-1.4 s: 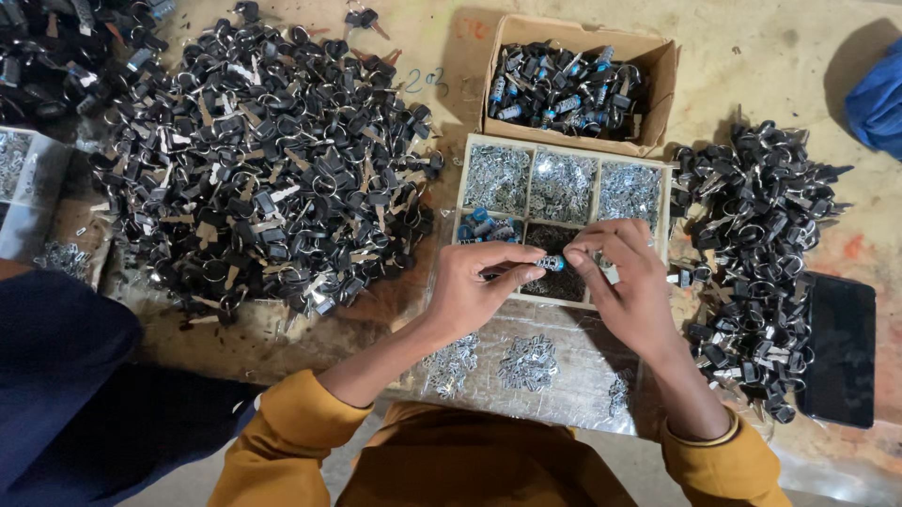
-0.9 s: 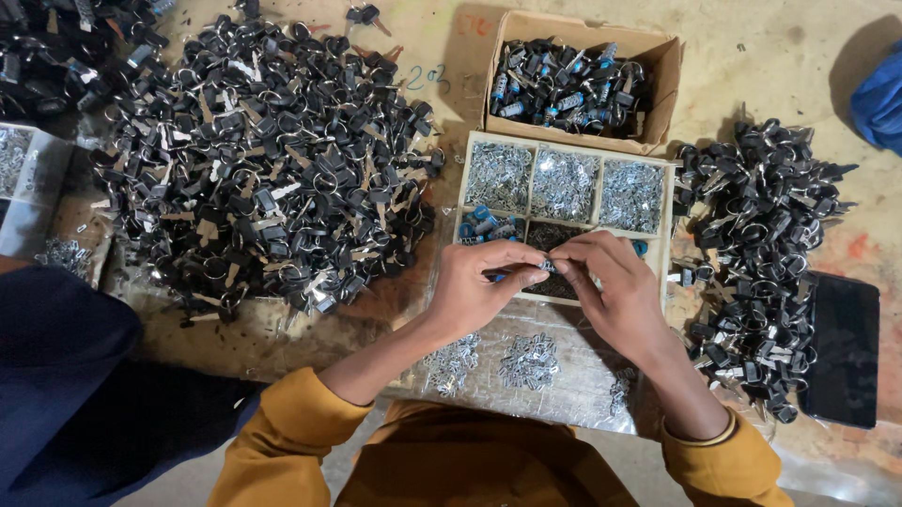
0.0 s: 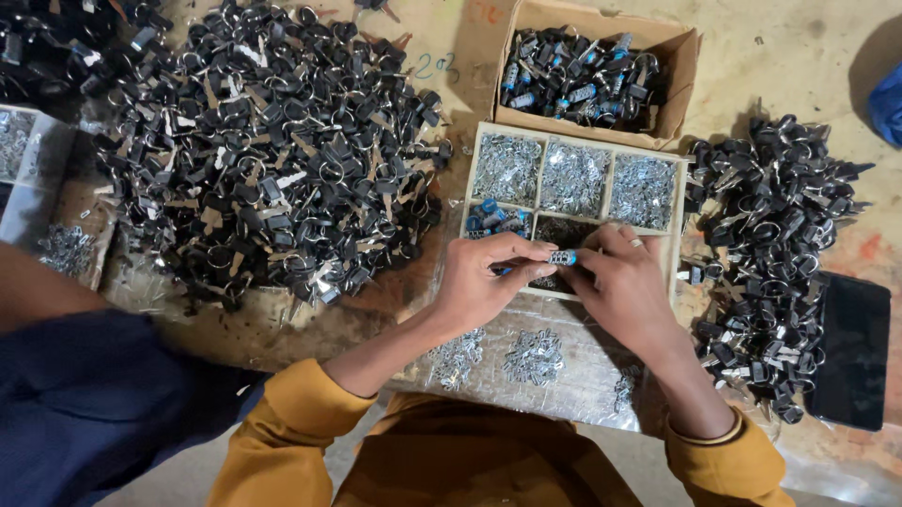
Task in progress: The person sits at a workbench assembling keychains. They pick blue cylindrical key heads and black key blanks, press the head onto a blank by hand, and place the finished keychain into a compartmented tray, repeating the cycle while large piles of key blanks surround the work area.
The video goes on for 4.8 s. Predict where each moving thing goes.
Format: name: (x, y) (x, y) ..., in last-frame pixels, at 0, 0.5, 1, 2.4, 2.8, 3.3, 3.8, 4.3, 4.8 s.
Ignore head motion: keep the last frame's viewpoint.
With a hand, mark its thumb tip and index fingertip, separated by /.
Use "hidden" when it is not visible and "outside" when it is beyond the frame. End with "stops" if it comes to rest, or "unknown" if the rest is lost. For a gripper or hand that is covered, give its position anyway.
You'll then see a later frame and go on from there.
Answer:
right hand: (571, 268)/(575, 256) (577, 266)/(575, 250) (587, 256)/(592, 244) (576, 260)/(565, 253) (574, 263)/(566, 251) (577, 265)/(574, 252) (595, 248)/(592, 235) (578, 267)/(565, 249) (639, 322)/(646, 312)

